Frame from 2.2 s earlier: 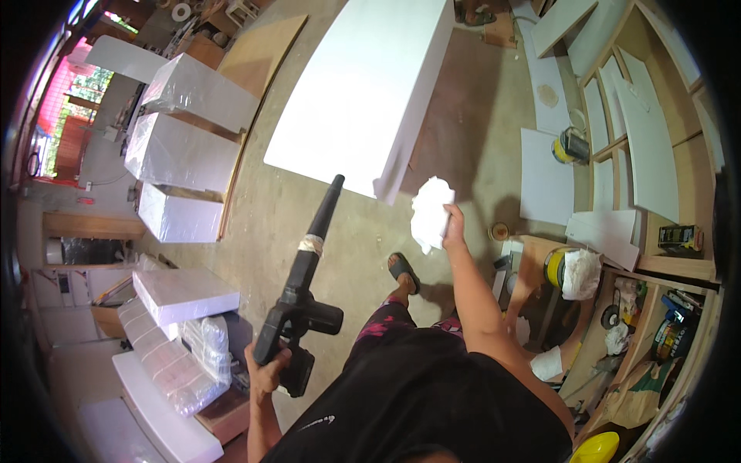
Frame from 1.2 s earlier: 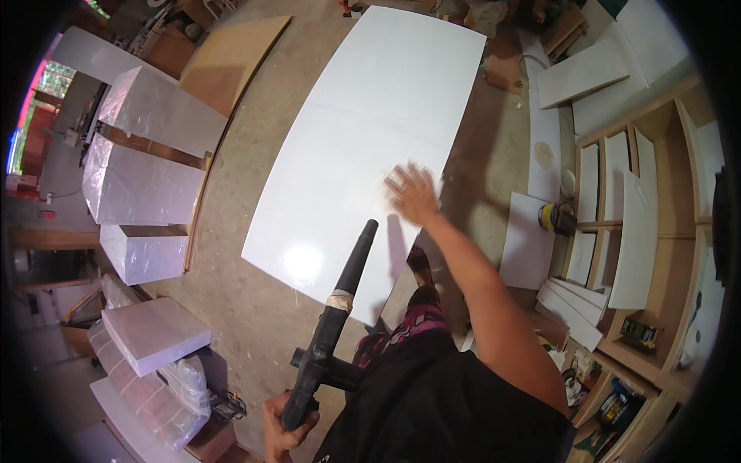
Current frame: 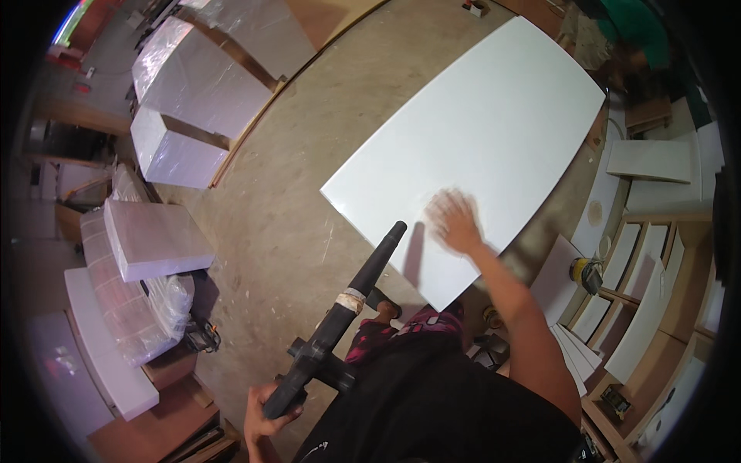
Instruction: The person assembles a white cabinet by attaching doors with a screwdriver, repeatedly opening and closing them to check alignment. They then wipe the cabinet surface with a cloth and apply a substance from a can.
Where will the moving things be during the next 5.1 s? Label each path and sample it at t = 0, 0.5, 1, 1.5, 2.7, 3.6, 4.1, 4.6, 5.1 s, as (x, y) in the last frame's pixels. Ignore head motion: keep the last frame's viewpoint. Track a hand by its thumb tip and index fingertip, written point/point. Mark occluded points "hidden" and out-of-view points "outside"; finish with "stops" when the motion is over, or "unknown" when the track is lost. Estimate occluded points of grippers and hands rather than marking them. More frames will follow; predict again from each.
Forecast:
black cordless blower: (318, 345) (244, 316) (222, 158) (268, 44) outside outside outside outside outside
white cloth: (449, 218) (372, 197) (414, 154) (409, 163) (519, 70) (580, 129) (522, 39) (556, 116) (544, 42)
left hand: (299, 411)/(291, 402) (227, 365)/(226, 356) (181, 207)/(177, 197) (234, 65)/(235, 59) outside outside outside outside outside
right hand: (436, 229)/(431, 206) (358, 206)/(360, 183) (399, 145)/(416, 130) (401, 150)/(424, 147) (511, 57)/(530, 65) (585, 124)/(591, 141) (518, 34)/(529, 36) (557, 111)/(565, 127) (527, 28)/(535, 37)

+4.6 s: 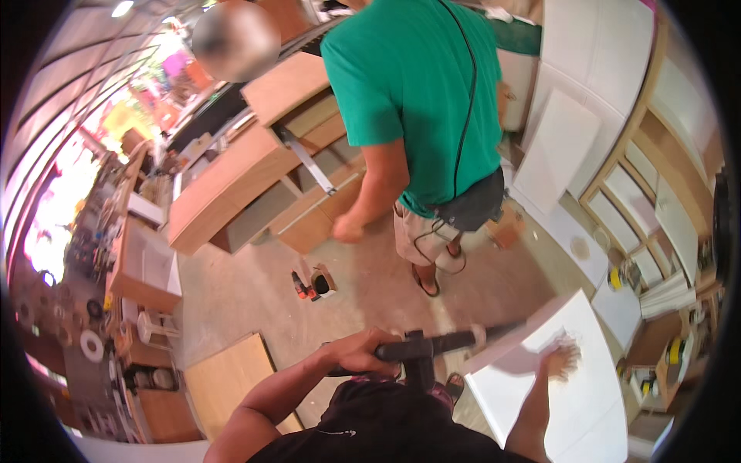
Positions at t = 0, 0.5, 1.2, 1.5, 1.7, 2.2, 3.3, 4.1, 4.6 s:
black cordless blower: (417, 347) (387, 318) (401, 348) (446, 441) outside hidden hidden hidden hidden
white cloth: (562, 357) (497, 353) (528, 391) (528, 453) outside outside hidden hidden hidden
left hand: (393, 372)/(398, 360) (378, 336)/(385, 330) (345, 358)/(352, 346) (388, 445)/(397, 432) outside unknown
right hand: (557, 353)/(573, 348) (472, 370)/(485, 362) (504, 378)/(522, 375) (516, 443)/(523, 436) outside outside unknown

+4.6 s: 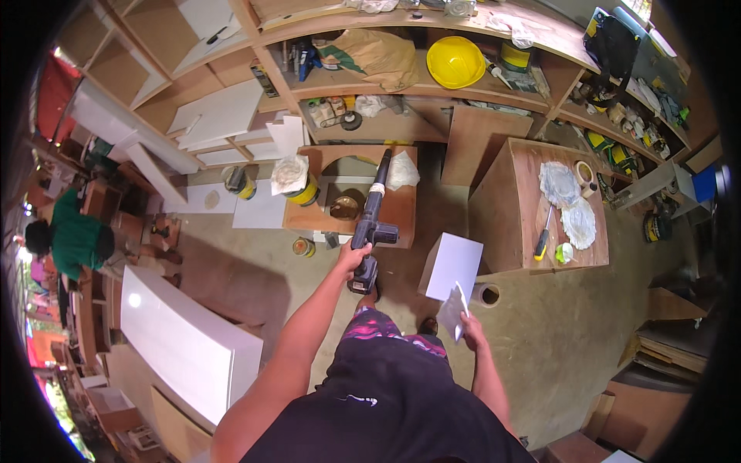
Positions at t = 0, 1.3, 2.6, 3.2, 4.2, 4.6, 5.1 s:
black cordless blower: (367, 225) (395, 192) stops
white cloth: (453, 311) (406, 220) stops
stained off-white rag: (289, 174) (289, 174) (289, 164) (341, 163) (270, 180) (269, 177) (272, 186)
green and yellow can: (302, 192) (302, 192) (302, 192) (302, 189) (256, 211) (249, 216) (250, 214)
left hand: (372, 246)/(367, 244) (347, 209)/(341, 206) (302, 168)/(301, 169) (303, 197)/(298, 182) (244, 190)/(259, 183) stops
right hand: (460, 314)/(457, 313) (402, 226)/(403, 227) (334, 165)/(326, 168) (353, 147)/(341, 147) (280, 172)/(267, 180) (282, 169)/(266, 176) (279, 178)/(266, 188)

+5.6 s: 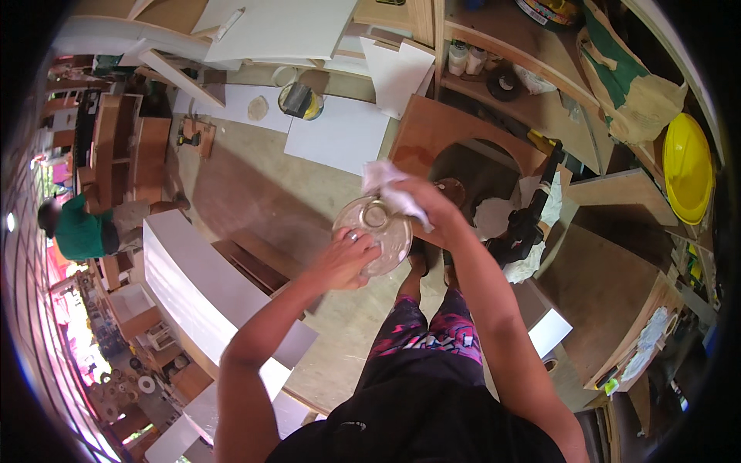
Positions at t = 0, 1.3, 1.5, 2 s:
stained off-white rag: (394, 190) (315, 325) (286, 340) (310, 336)
green and yellow can: (373, 235) (424, 178) stops
left hand: (363, 278)/(377, 252) (227, 343)/(223, 341) (230, 335)/(221, 334) (229, 336)/(221, 335)
right hand: (398, 183)/(388, 186) (316, 316)/(309, 316) (287, 340)/(279, 329) (302, 336)/(300, 324)

